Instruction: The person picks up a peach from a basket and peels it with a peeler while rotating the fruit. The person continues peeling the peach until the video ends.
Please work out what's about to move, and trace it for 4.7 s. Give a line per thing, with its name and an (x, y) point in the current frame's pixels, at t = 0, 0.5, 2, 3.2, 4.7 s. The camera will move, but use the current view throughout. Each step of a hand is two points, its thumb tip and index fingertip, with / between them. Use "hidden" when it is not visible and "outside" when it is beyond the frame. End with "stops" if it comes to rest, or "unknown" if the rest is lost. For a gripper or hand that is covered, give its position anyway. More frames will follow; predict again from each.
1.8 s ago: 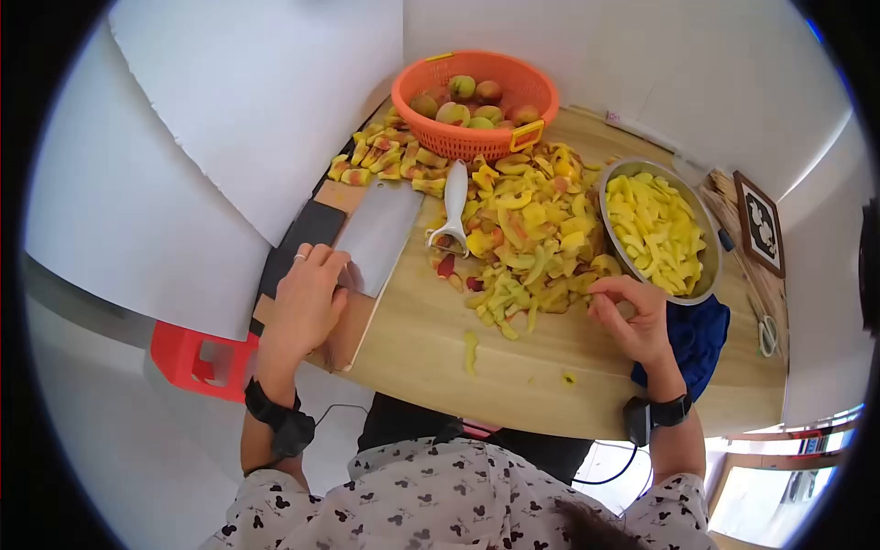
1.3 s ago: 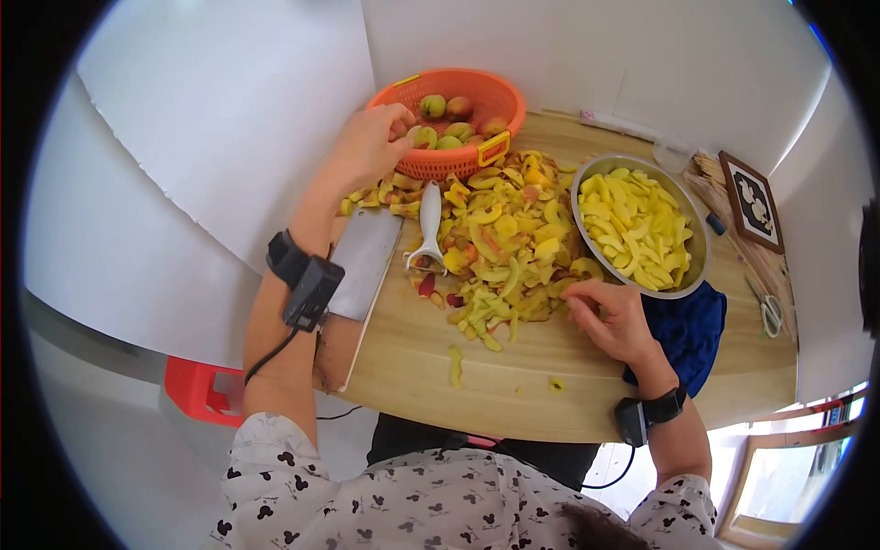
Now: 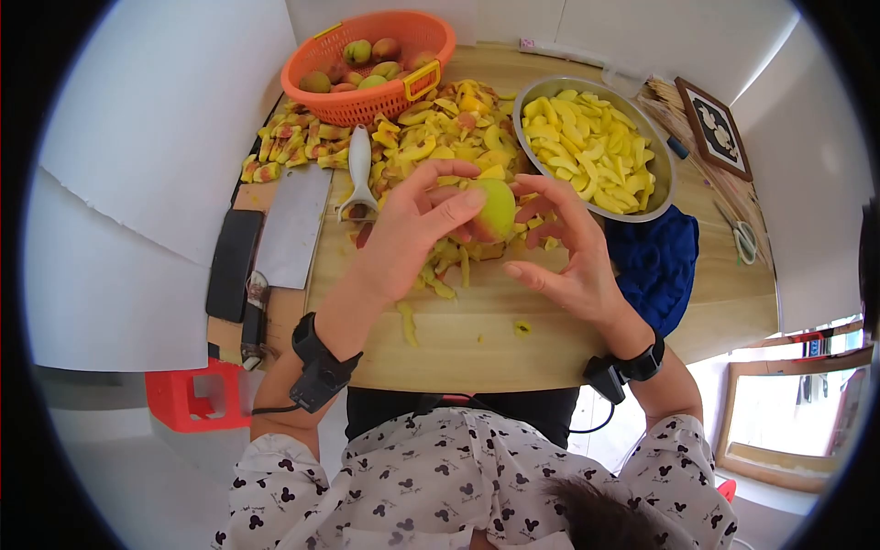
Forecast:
green and red peach: (488, 209) (506, 232) (510, 223) (510, 249) (519, 238)
white Y-shaped peeler: (360, 176) (360, 176) (447, 177) (466, 193) (457, 199)
left hand: (473, 186)/(478, 176) (416, 159)/(399, 138) (451, 172)/(443, 163) (476, 192)/(477, 183) (492, 216)/(484, 197)
right hand: (508, 271)/(524, 184) (501, 267)/(514, 202) (515, 242)/(512, 202) (509, 269)/(505, 226) (514, 257)/(519, 225)

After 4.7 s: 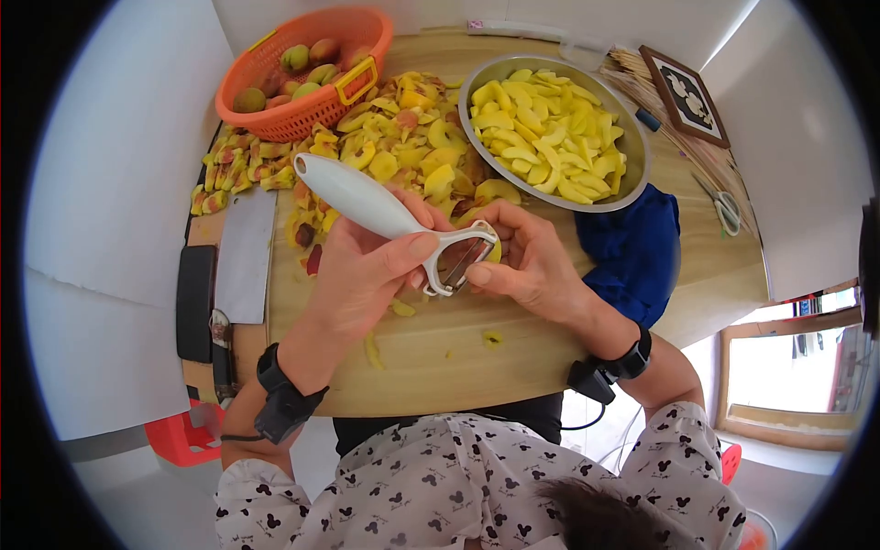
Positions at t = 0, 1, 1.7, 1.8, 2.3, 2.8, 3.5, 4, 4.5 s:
green and red peach: (472, 250) (495, 208) (510, 204) (511, 203) (479, 226) (465, 244) (466, 249) (451, 275) (471, 246)
white Y-shaped peeler: (392, 220) (383, 209) (357, 199) (355, 197) (352, 196) (377, 211) (388, 211) (377, 195) (391, 215)
left hand: (430, 238)/(423, 213) (405, 207)/(408, 203) (371, 191)/(382, 190) (365, 186)/(377, 187) (395, 212)/(393, 191) (433, 249)/(419, 208) (432, 251)/(437, 224) (416, 230)/(425, 204) (438, 255)/(446, 230)
right hand: (466, 277)/(472, 235) (483, 232)/(491, 198) (501, 214)/(505, 192) (503, 212)/(506, 190) (478, 238)/(488, 202) (460, 272)/(467, 225) (457, 277)/(465, 225) (452, 322)/(453, 251) (464, 278)/(471, 220)

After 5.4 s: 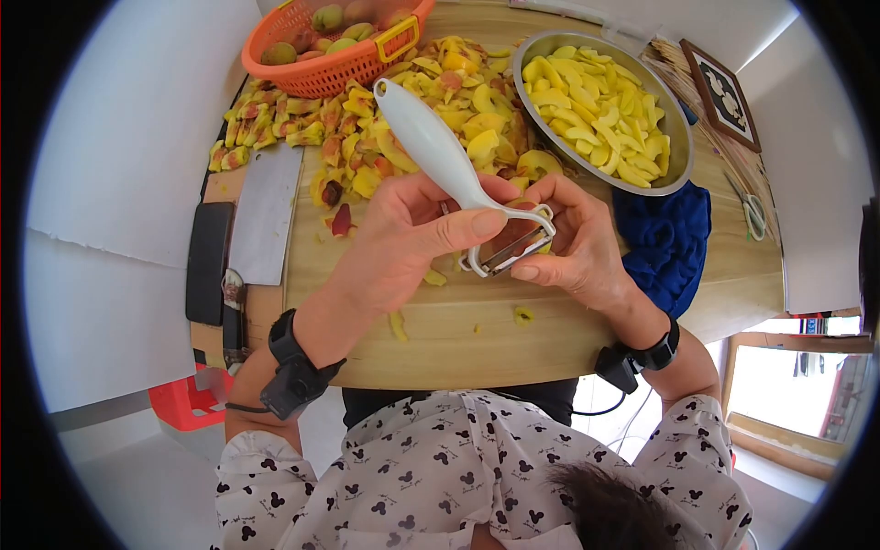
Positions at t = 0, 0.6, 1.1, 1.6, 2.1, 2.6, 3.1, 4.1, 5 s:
white Y-shaped peeler: (457, 176) (454, 174) (450, 174) (449, 173) (448, 173) (445, 172) (444, 174) (446, 173) (435, 158)
left hand: (488, 220)/(502, 189) (480, 206)/(499, 186) (476, 201)/(499, 190) (471, 197)/(498, 190) (466, 197)/(492, 188) (462, 202)/(487, 192) (460, 210)/(485, 195) (462, 204)/(488, 189) (462, 183)/(475, 169)
right hand: (513, 275)/(522, 209) (513, 269)/(522, 215) (514, 270)/(520, 215) (516, 274)/(516, 212) (518, 277)/(505, 208) (527, 288)/(499, 206) (538, 297)/(498, 207) (537, 295)/(500, 205) (523, 259)/(499, 175)

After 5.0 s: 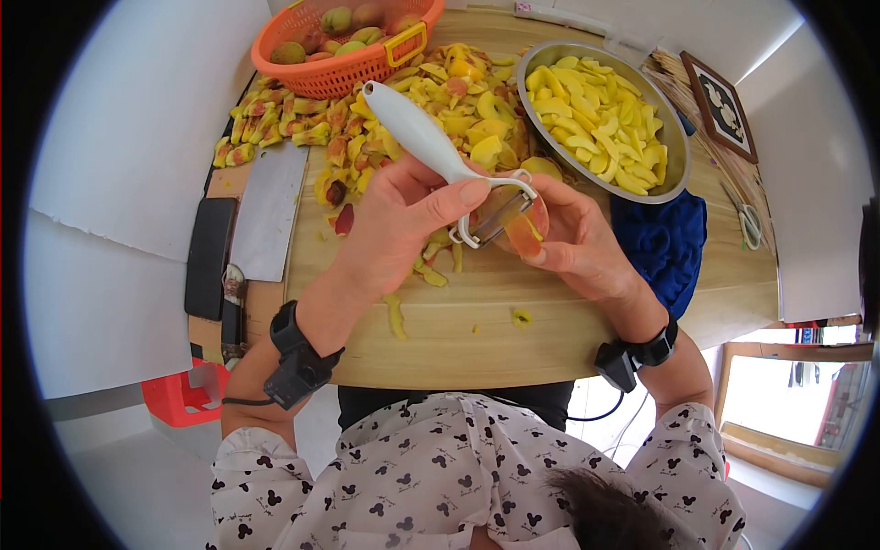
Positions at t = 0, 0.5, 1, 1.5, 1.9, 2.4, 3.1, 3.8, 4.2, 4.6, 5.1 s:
green and red peach: (517, 220) (517, 221) (519, 225) (523, 241) (525, 246) (527, 253) (522, 253) (522, 204) (520, 203) (515, 204) (513, 207)
white Y-shaped peeler: (444, 159) (442, 158) (446, 162) (444, 163) (445, 164) (444, 164) (438, 158) (378, 124) (371, 122) (391, 128) (410, 143)
left hand: (470, 185)/(481, 172) (471, 187)/(479, 170) (468, 188)/(481, 177) (466, 189)/(480, 178) (464, 191)/(479, 179) (463, 192)/(479, 184) (454, 181)/(473, 175) (422, 139)/(428, 133) (413, 130)/(415, 126) (435, 144)/(434, 136) (450, 162)/(448, 148)
right hand: (526, 259)/(503, 179) (526, 259)/(508, 181) (529, 268)/(511, 188) (537, 282)/(514, 192) (539, 290)/(508, 198) (544, 298)/(505, 203) (543, 303)/(502, 205) (545, 228)/(507, 176) (540, 228)/(511, 176) (510, 238)/(518, 172) (520, 238)/(513, 176)

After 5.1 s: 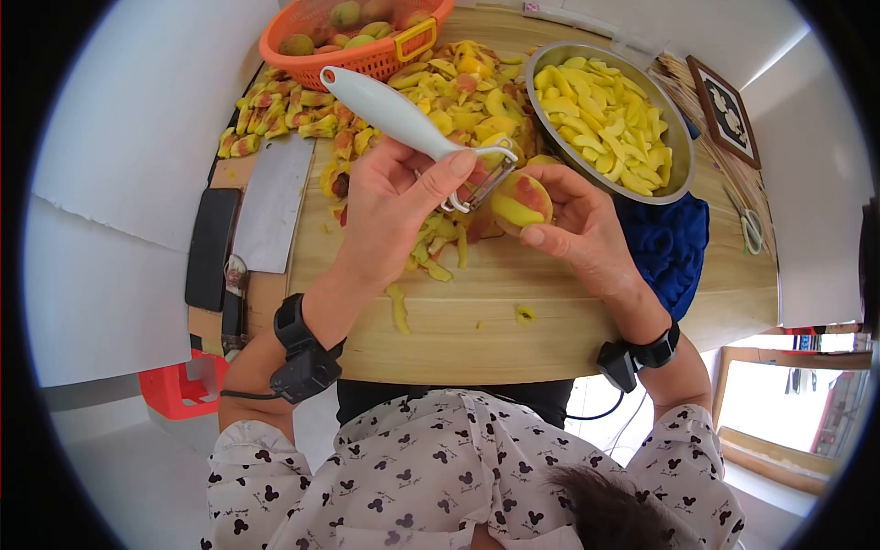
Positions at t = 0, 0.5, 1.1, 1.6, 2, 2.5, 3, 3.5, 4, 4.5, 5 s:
green and red peach: (521, 203) (520, 212) (521, 225) (518, 227) (516, 228) (517, 232) (519, 236) (524, 245) (527, 257) (525, 265) (522, 256)
white Y-shaped peeler: (422, 136) (447, 152) (469, 165) (463, 163) (460, 161) (458, 159) (456, 160) (457, 164) (463, 171) (463, 170) (453, 157)
left hand: (462, 156)/(459, 142) (488, 191)/(490, 163) (511, 219)/(511, 187) (498, 207)/(505, 187) (491, 202)/(498, 184) (490, 202)/(497, 183) (486, 200)/(494, 178) (488, 200)/(497, 177) (482, 206)/(498, 187) (476, 197)/(495, 186) (474, 190)/(487, 179)
right hand: (528, 234)/(522, 173) (520, 246)/(518, 179) (512, 263)/(511, 193) (511, 266)/(515, 202) (517, 268)/(511, 202) (523, 272)/(508, 195) (530, 279)/(508, 198) (537, 290)/(507, 204) (548, 301)/(511, 205) (552, 314)/(504, 214) (547, 305)/(499, 217)

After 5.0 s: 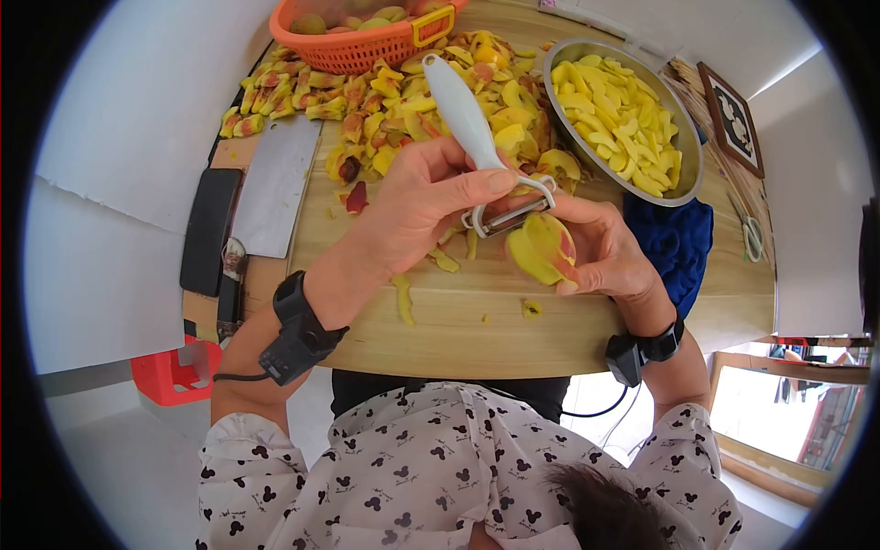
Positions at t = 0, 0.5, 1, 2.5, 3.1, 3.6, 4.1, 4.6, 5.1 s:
green and red peach: (542, 249) (543, 229) (547, 190) (534, 215) (537, 214) (541, 228) (541, 249) (533, 265) (530, 266)
white Y-shaped peeler: (478, 143) (466, 132) (417, 93) (484, 147) (474, 141) (471, 135) (486, 151) (487, 158) (483, 153)
left hand: (501, 178)/(511, 169) (497, 167)/(503, 154) (441, 104)/(451, 96) (518, 191)/(519, 173) (500, 172)/(507, 161) (500, 168)/(508, 156) (508, 187)/(522, 172) (499, 189)/(518, 179) (504, 190)/(516, 180)
right hand: (566, 299)/(519, 208) (569, 281)/(528, 189) (555, 221)/(546, 159) (537, 243)/(530, 184) (549, 249)/(536, 175) (556, 268)/(535, 181) (564, 294)/(527, 199) (563, 316)/(516, 220) (561, 318)/(513, 219)

